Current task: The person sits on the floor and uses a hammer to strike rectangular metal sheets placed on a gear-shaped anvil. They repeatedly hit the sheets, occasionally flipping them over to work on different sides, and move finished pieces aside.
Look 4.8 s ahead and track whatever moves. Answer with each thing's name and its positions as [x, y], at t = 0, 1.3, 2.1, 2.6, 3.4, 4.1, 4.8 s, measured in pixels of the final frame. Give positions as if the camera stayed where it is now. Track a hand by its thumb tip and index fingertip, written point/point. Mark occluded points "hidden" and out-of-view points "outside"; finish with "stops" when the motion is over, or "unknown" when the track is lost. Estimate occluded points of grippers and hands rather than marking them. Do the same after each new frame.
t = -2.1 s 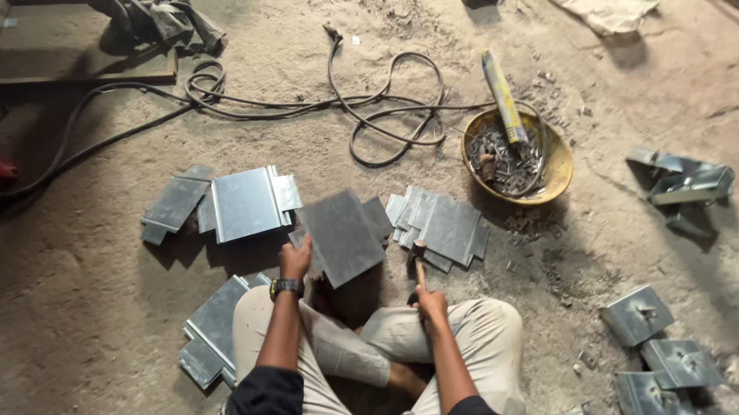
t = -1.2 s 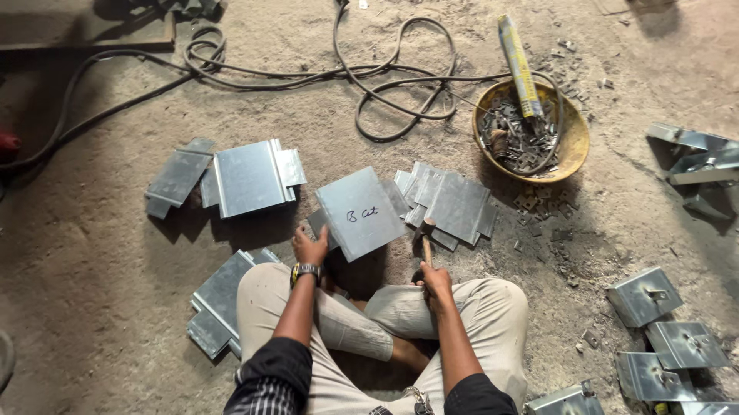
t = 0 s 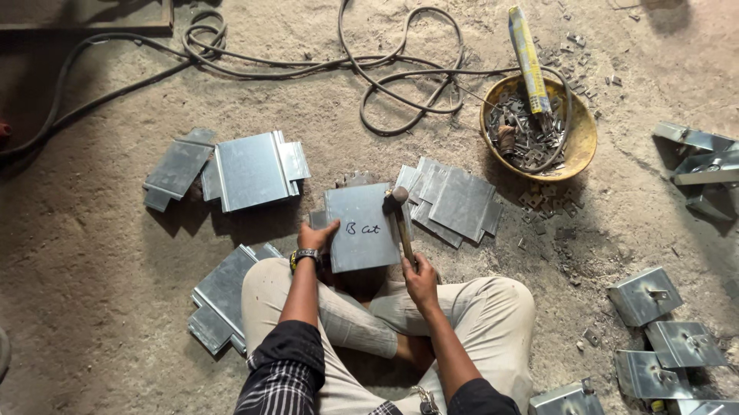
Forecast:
metal sheet marked "B cut": [361, 227] [364, 225] [360, 214] [359, 209] [355, 201] stops
hammer with wooden handle: [403, 228] [413, 211] [435, 225] [435, 231] [410, 228] [437, 240] [422, 238]
left hand: [340, 223]/[308, 225] [342, 220]/[314, 225] [337, 207]/[307, 214] [334, 206]/[310, 212] [329, 197]/[309, 202] stops
right hand: [404, 259]/[404, 261] [418, 246]/[412, 245] [426, 250]/[422, 247] [427, 261]/[428, 241] [415, 258]/[414, 244] [431, 273]/[433, 259] [426, 270]/[424, 260]

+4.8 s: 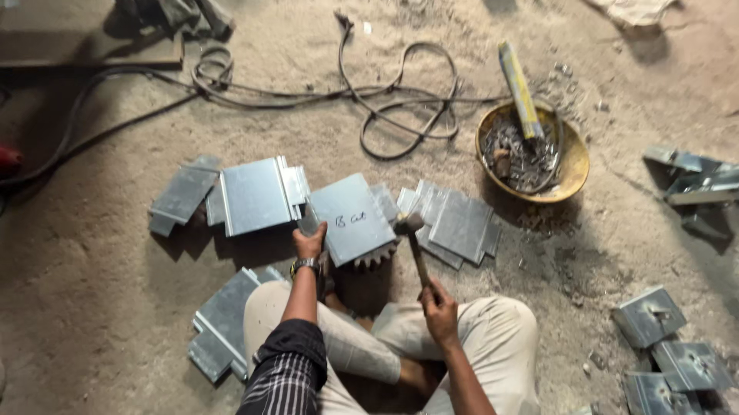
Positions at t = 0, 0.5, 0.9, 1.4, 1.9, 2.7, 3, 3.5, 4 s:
metal sheet marked "B cut": [350, 219] [355, 230] [357, 228] [352, 230] [358, 239] [359, 250] [359, 247] [358, 244] [356, 241]
hammer with wooden handle: [418, 256] [409, 252] [413, 253] [403, 260] [407, 246] [422, 238] [405, 242] stops
left hand: [327, 218]/[306, 223] [331, 225]/[311, 227] [331, 222]/[303, 225] [329, 225]/[306, 227] [335, 233]/[304, 231] [337, 242]/[307, 242] [335, 241]/[307, 240] [333, 238]/[305, 241] [330, 233]/[299, 239]
right hand: [424, 288]/[421, 277] [414, 279]/[415, 263] [417, 286]/[416, 267] [411, 282]/[414, 270] [413, 276]/[410, 262] [424, 277]/[425, 261] [409, 274]/[408, 264] stops

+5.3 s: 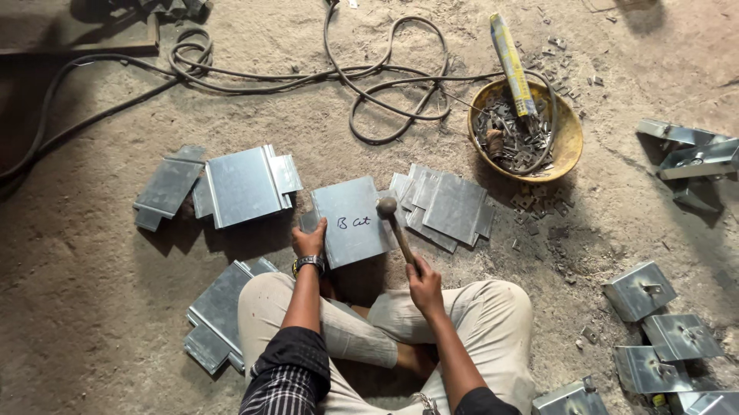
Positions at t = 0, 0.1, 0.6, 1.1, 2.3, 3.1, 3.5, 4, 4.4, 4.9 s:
metal sheet marked "B cut": [351, 222] [352, 218] [348, 213] [346, 211] [337, 229] [338, 233] [337, 226] [338, 223] stops
hammer with wooden handle: [400, 236] [406, 233] [408, 235] [418, 241] [412, 221] [407, 216] [408, 225] [420, 231] [418, 232] [402, 239]
left hand: [327, 216]/[302, 225] [324, 214]/[301, 224] [321, 210]/[295, 219] [318, 209]/[297, 218] [312, 223]/[284, 231] [313, 227]/[290, 233] [311, 221]/[283, 230] [311, 217]/[288, 227] [310, 216]/[291, 224] [315, 215]/[293, 222]
right hand: [409, 265]/[409, 251] [413, 266]/[412, 253] [415, 269]/[411, 255] [422, 279]/[421, 265] [414, 256]/[415, 239] [410, 253]/[411, 235] [419, 262]/[418, 246] [422, 267]/[422, 250] [420, 269]/[419, 254] [409, 270]/[410, 254]

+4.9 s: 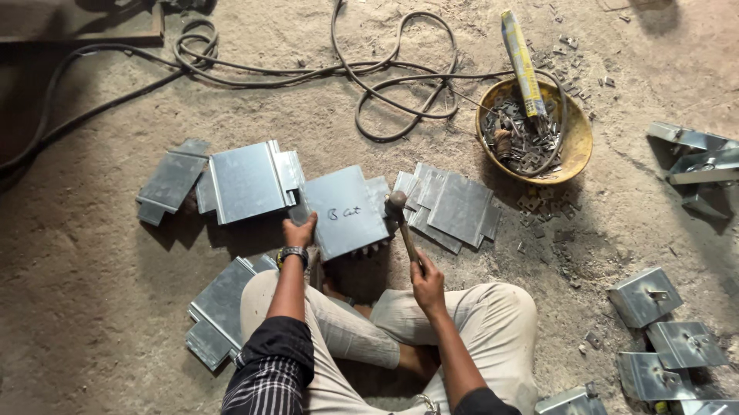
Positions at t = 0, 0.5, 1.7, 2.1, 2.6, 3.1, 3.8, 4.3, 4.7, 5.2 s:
metal sheet marked "B cut": [344, 213] [358, 221] [358, 222] [356, 220] [358, 218] [354, 217] [353, 203] [369, 236] [367, 239] [358, 241]
hammer with wooden handle: [406, 234] [414, 233] [426, 233] [407, 235] [407, 228] [413, 230] [454, 225] [416, 229] [398, 237] [438, 216]
left hand: [319, 209]/[297, 216] [332, 215]/[305, 219] [331, 214]/[305, 219] [331, 216]/[305, 220] [334, 214]/[303, 217] [329, 215]/[307, 227] [349, 212]/[317, 170] [384, 248]/[334, 227] [355, 229]/[312, 210] [331, 233]/[298, 235]
right hand: [414, 264]/[415, 249] [420, 261]/[419, 241] [424, 265]/[421, 249] [417, 258]/[419, 244] [413, 258]/[410, 244] [421, 261]/[419, 250] [452, 256]/[449, 250] [422, 259]/[421, 248] [406, 268]/[409, 257] [434, 252]/[437, 236]

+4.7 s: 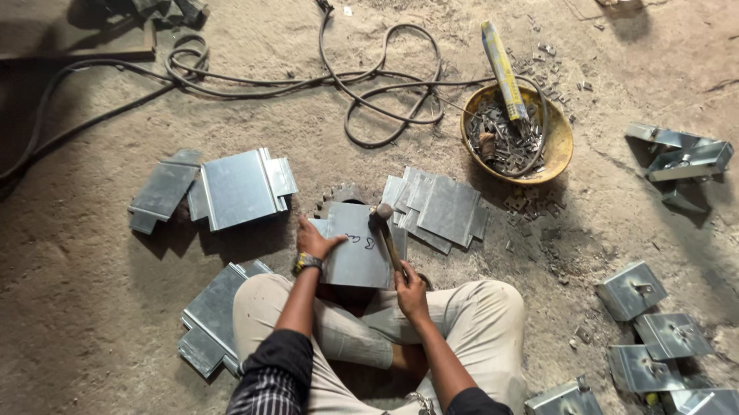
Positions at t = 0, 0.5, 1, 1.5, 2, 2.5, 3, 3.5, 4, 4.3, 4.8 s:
metal sheet marked "B cut": [359, 246] [351, 248] [353, 252] [352, 247] [351, 244] [348, 241] [351, 234] [349, 230] [344, 226] [341, 219] [341, 216]
hammer with wooden handle: [389, 243] [426, 220] [396, 228] [394, 226] [393, 230] [391, 230] [446, 231] [430, 226] [429, 229] [387, 236] [395, 241]
left hand: [347, 236]/[304, 219] [324, 241]/[291, 245] [325, 237]/[295, 240] [326, 237]/[296, 239] [324, 234]/[295, 239] [321, 231]/[291, 235] [320, 226]/[291, 228] [318, 221]/[292, 227] stops
right hand: [397, 273]/[400, 263] [422, 256]/[425, 239] [399, 253]/[399, 240] [399, 253]/[399, 239] [400, 261]/[398, 246] [397, 260]/[397, 247] [431, 274]/[437, 255] [416, 268]/[421, 252] [421, 271]/[422, 254] [397, 264]/[394, 257] [397, 268]/[395, 262]

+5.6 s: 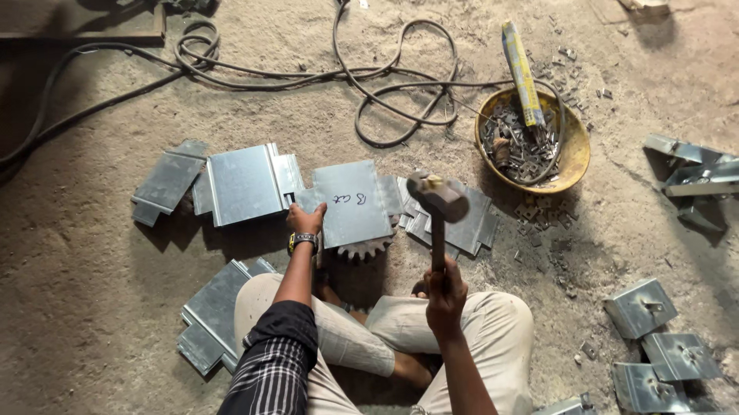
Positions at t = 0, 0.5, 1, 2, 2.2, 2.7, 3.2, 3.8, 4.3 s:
hammer with wooden handle: [438, 233] [428, 232] [432, 234] [411, 240] [414, 241] [429, 221] [419, 226] [410, 235] [406, 238]
right hand: [434, 274]/[431, 257] [429, 272]/[428, 256] [430, 279]/[430, 261] [417, 272]/[415, 262] [420, 273]/[418, 261] [429, 264]/[425, 248] [425, 267]/[421, 250] [415, 266]/[413, 251] [413, 272]/[413, 260]

